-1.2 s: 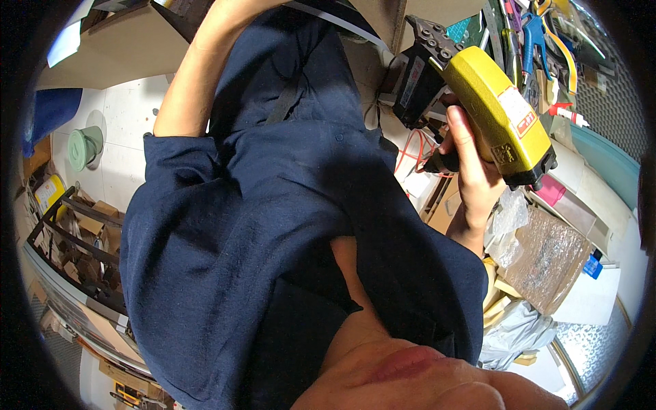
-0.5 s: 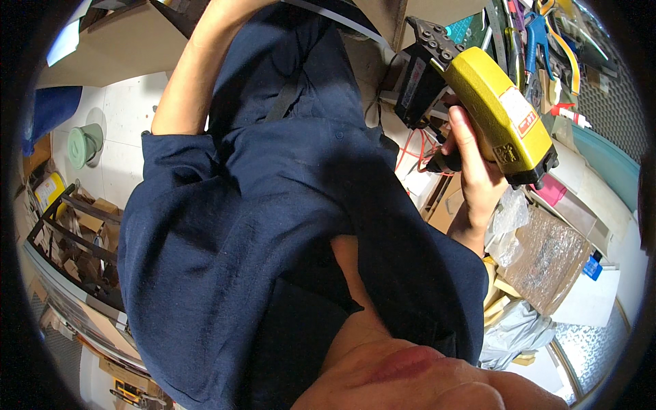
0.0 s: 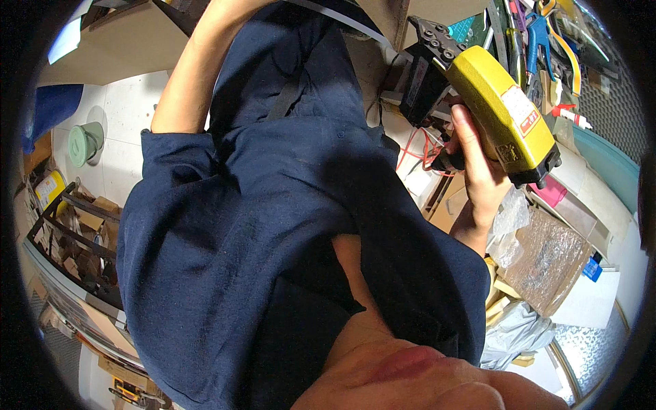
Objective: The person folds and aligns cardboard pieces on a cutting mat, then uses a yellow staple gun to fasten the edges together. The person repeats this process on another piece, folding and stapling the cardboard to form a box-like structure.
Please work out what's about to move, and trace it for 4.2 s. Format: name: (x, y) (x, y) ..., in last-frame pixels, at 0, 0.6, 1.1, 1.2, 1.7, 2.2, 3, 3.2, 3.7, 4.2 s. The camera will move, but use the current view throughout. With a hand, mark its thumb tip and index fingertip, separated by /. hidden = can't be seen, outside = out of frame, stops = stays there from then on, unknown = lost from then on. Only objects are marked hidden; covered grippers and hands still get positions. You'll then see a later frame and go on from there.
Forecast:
yellow staple gun: (484, 110) (479, 111) (471, 116) (471, 116) (476, 113) (520, 168) (538, 152) (535, 146) stops
folded brown cardboard piece: (398, 15) (400, 18) (400, 22) (399, 22) (399, 23) (421, 4) outside outside hidden outside
left hand: outside outside outside outside outside (393, 23)/outside outside outside unknown
right hand: (449, 118)/(456, 100) (444, 119)/(449, 102) (439, 119)/(445, 107) (438, 119)/(445, 106) (442, 122)/(449, 106) (504, 172)/(511, 162) (535, 167)/(551, 154) (534, 158)/(549, 146) (537, 183)/(541, 183) (452, 121)/(450, 125)

